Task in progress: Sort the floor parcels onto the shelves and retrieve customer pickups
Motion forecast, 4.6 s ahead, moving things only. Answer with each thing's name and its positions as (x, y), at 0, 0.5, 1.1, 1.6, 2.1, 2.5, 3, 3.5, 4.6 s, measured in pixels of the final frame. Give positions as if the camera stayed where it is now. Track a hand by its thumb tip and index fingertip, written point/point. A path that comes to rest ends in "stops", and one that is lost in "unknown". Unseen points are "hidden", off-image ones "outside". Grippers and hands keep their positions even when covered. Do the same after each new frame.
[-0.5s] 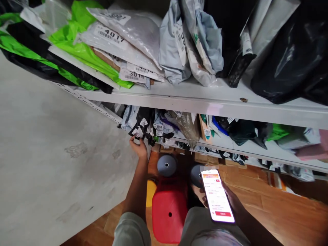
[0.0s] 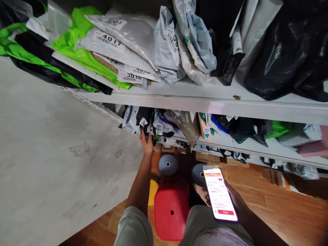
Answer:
smartphone: (220, 194) (223, 197) (220, 195) (218, 196) (216, 197) (219, 199) (212, 182) (219, 186) (282, 201)
left hand: (150, 135)/(144, 131) (123, 128)/(116, 123) (152, 130)/(148, 130) (176, 133)/(172, 125) (158, 135)/(149, 131) (176, 121)/(174, 114) (185, 129)/(182, 119) (179, 127)/(173, 119) (232, 131)/(225, 117)
right hand: (220, 179)/(206, 182) (224, 183)/(209, 185) (221, 182)/(206, 184) (218, 182)/(204, 186) (217, 182)/(203, 185) (221, 185)/(205, 190) (219, 180)/(210, 169) (229, 185)/(217, 172) (299, 203)/(280, 190)

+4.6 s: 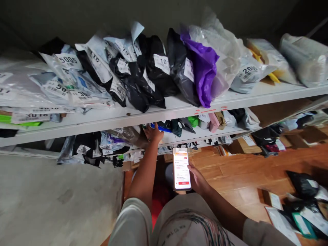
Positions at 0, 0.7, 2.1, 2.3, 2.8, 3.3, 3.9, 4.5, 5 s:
smartphone: (181, 169) (199, 167) (208, 164) (210, 165) (211, 167) (212, 167) (213, 167) (211, 165) (211, 164)
left hand: (162, 132)/(155, 123) (172, 129)/(163, 122) (197, 155)/(200, 155) (202, 157)/(204, 158) (203, 159)/(203, 160) unknown
right hand: (187, 166)/(182, 163) (204, 163)/(199, 158) (214, 162)/(209, 156) (216, 164)/(212, 159) (215, 165)/(211, 159) (219, 163)/(212, 158) (222, 158)/(210, 155) (220, 156)/(208, 154) (219, 157)/(208, 155)

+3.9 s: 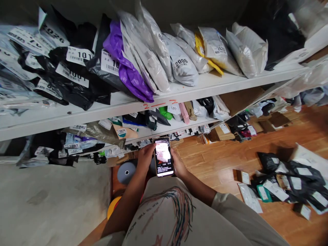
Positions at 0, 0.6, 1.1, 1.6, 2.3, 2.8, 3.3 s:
left hand: (156, 144)/(157, 145) (153, 143)/(155, 144) (154, 145)/(156, 145) (156, 153)/(158, 145) (166, 169)/(158, 145) (167, 169)/(158, 145) (158, 144)/(160, 144)

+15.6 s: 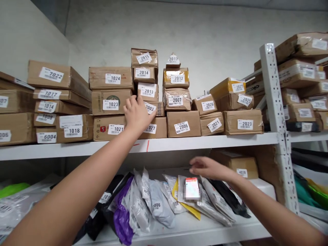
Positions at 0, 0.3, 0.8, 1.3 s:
stack of three small cardboard boxes labeled 2013, 2014, 2015: (145, 74) (145, 73) (145, 72) (148, 66)
left hand: (156, 109)/(142, 96) (160, 109)/(142, 98) (142, 117)/(141, 105) (143, 116)/(141, 97)
right hand: (190, 168)/(190, 165) (150, 90)/(160, 80) (138, 89)/(157, 74) (139, 80)/(154, 63)

